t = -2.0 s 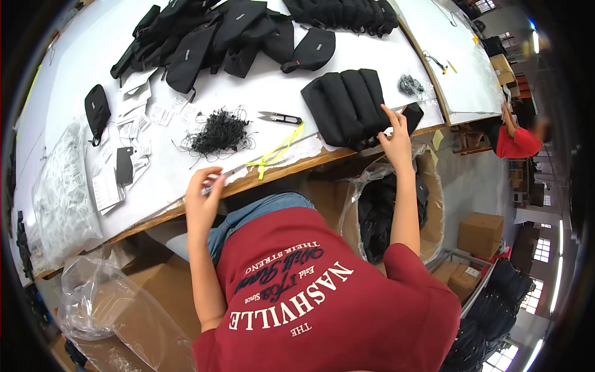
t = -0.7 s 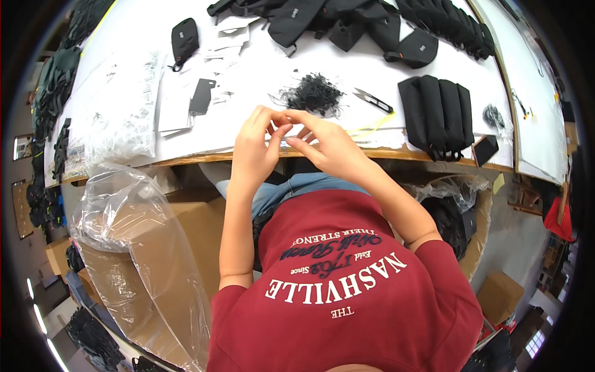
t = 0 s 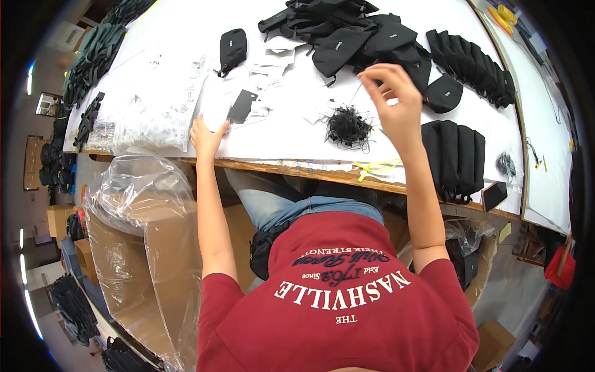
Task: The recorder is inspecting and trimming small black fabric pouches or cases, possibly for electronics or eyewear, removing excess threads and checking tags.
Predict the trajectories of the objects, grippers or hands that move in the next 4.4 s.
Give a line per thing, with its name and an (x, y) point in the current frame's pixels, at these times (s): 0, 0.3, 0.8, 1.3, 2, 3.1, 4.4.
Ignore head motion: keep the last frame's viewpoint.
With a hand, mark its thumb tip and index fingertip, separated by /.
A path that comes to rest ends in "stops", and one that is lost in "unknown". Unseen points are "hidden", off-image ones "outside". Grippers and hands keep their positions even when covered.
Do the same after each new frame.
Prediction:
black OSMO zip pouch: (443, 94) (443, 94) (443, 94) (443, 94) (443, 94) (443, 94) (302, 131)
black and white hang tag set: (213, 112) (209, 113) (275, 130) (308, 156) (313, 165) (361, 197) hidden
thin black tag string: (359, 82) (372, 73) (351, 107) (329, 142) (330, 150) hidden hidden
left hand: (227, 122)/(198, 113) (220, 118)/(191, 111) (283, 149)/(265, 126) (313, 159)/(303, 151) (302, 169)/(308, 163) (418, 114)/(410, 103) (320, 156)/(325, 148)
right hand: (363, 82)/(364, 80) (379, 68)/(381, 68) (379, 90)/(376, 94) (331, 149)/(336, 150) (331, 155)/(334, 150) (374, 182)/(373, 186) (334, 163)/(338, 165)

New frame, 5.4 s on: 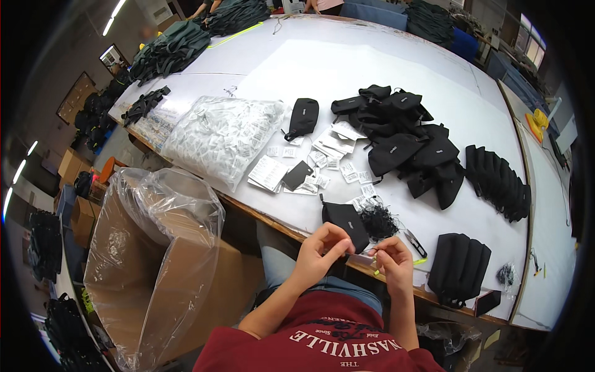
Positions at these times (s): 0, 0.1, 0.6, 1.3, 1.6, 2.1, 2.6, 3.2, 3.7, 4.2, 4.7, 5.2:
black OSMO zip pouch: (345, 224) (342, 224) (342, 225) (342, 225) (342, 226) (342, 227) (342, 229) (343, 228) (344, 235) (343, 232) (335, 233) (348, 236)
black and white hang tag set: hidden (345, 272) (347, 278) (347, 279) (346, 281) (350, 278) (342, 288) hidden hidden hidden hidden hidden
left hand: (348, 241)/(346, 239) (355, 250)/(354, 250) (361, 255)/(358, 255) (360, 256)/(356, 256) (362, 261)/(357, 261) (360, 260)/(359, 256) (361, 276)/(359, 274) (372, 284)/(382, 267) outside outside unknown
right hand: (378, 253)/(381, 245) (375, 251)/(378, 242) (370, 251)/(369, 251) (368, 251)/(369, 252) (367, 254)/(367, 254) (366, 257)/(368, 260) (365, 243)/(362, 249) (347, 255)/(349, 247) (344, 254)/(349, 247) (341, 263)/(348, 242) (337, 260)/(342, 246) (361, 251)/(364, 243)

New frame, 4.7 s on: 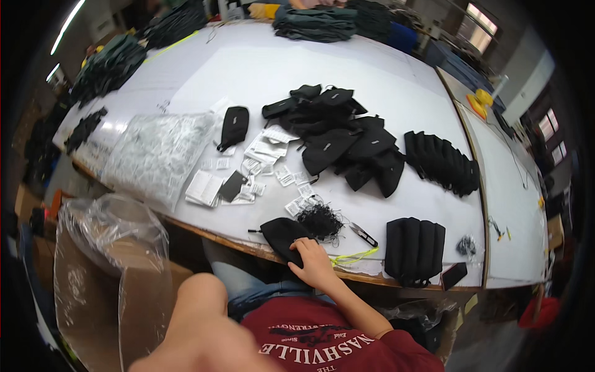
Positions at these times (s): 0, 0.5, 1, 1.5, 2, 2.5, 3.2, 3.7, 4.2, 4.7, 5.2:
black OSMO zip pouch: (284, 238) (294, 240) (297, 264) (295, 267) (291, 265) (291, 268) (286, 287) (273, 270) (261, 266) (291, 285) (297, 286)
black and white hang tag set: hidden hidden hidden hidden hidden hidden hidden (316, 296) (350, 265) (362, 235) (353, 236)
right hand: (291, 264)/(294, 250) (313, 253)/(314, 244) (311, 263)/(309, 259) (306, 266)/(306, 262) (303, 264)/(303, 259) (302, 266)/(303, 261) (308, 284)/(296, 280) (314, 315)/(305, 289) (345, 273)/(349, 273) (364, 227)/(353, 229) (356, 231)/(346, 236)

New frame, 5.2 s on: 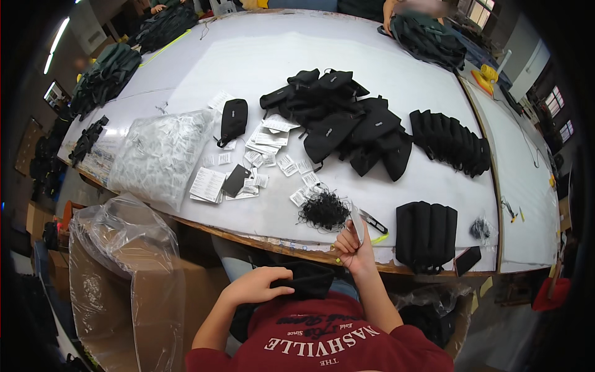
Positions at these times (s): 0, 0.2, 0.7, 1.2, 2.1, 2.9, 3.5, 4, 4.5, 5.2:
black OSMO zip pouch: (302, 279) (304, 279) (303, 265) (305, 266) (316, 224) (311, 246) (314, 258) (305, 262) (272, 208) (269, 210)
black and white hang tag set: (357, 223) (355, 220) (298, 255) hidden hidden hidden hidden hidden hidden hidden
left hand: (292, 291)/(288, 282) (293, 292)/(288, 282) (294, 276)/(295, 267) (299, 226)/(299, 223) (310, 219)/(309, 208) (309, 225)/(314, 216) (312, 237)/(321, 223) (305, 223)/(310, 220) (254, 159)/(263, 158) (256, 160)/(269, 158)
right hand: (359, 217)/(349, 224) (361, 216)/(354, 231) (305, 263)/(317, 260) (316, 281)/(327, 278) (330, 236)/(332, 228) (333, 203)/(339, 192) (328, 227)/(330, 221) (320, 233)/(320, 229) (299, 242)/(297, 238) (288, 243)/(288, 240)

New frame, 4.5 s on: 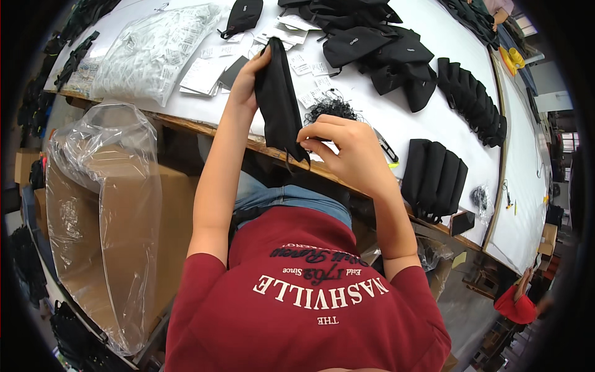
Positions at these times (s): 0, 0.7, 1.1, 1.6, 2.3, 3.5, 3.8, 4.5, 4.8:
black OSMO zip pouch: (279, 102) (275, 105) (280, 101) (275, 100) (286, 114) (290, 121) (307, 125) (317, 155) (339, 198)
left hand: (265, 49)/(276, 50) (267, 50)/(283, 51) (262, 47)/(278, 48) (252, 50)/(267, 51) (271, 58)/(287, 61) (280, 63)/(291, 62) (265, 69)/(281, 69) (292, 151)/(292, 135) (288, 196)/(299, 183)
right hand: (308, 145)/(307, 140) (296, 144)/(296, 139) (306, 151)/(306, 141) (307, 158)/(308, 138) (311, 143)/(311, 140) (307, 165)/(308, 160) (335, 146)/(337, 134) (338, 166)/(338, 139) (349, 209)/(342, 195)

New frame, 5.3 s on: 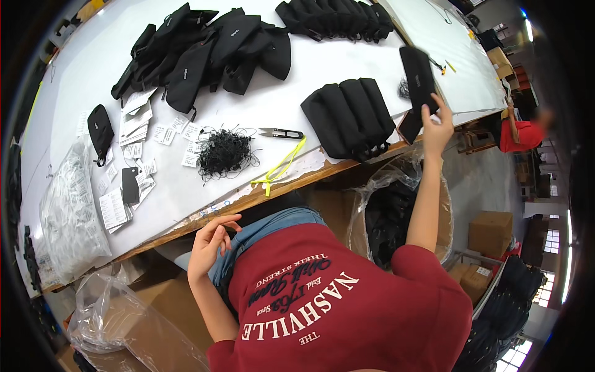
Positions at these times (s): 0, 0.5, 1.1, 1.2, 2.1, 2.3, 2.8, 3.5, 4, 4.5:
black OSMO zip pouch: (419, 80) (383, 103) (388, 99) (388, 99) (381, 106) stops
black and white hang tag set: (113, 208) (113, 208) (113, 208) (113, 208) (113, 208) (113, 208) (113, 208) (112, 203) (160, 207) (222, 211)
thin black tag string: hidden hidden hidden hidden (245, 183) (249, 169) (290, 161) (261, 167) (254, 157) (230, 180)
left hand: (224, 226)/(238, 217) (234, 222)/(245, 216) (239, 202)/(239, 198) (235, 194)/(232, 188) (244, 192)/(239, 190) (248, 182)/(244, 182) (227, 168)/(219, 164) (125, 196)/(99, 202) (168, 197)/(161, 196) (229, 200)/(223, 196)
right hand: (424, 105)/(431, 95) (396, 119)/(396, 110) (401, 117)/(402, 106) (401, 117)/(404, 106) (243, 172)/(241, 174) (250, 151)/(250, 157) (294, 115)/(293, 142) (262, 162)/(275, 176) (257, 156)/(271, 170) (236, 175)/(247, 188)

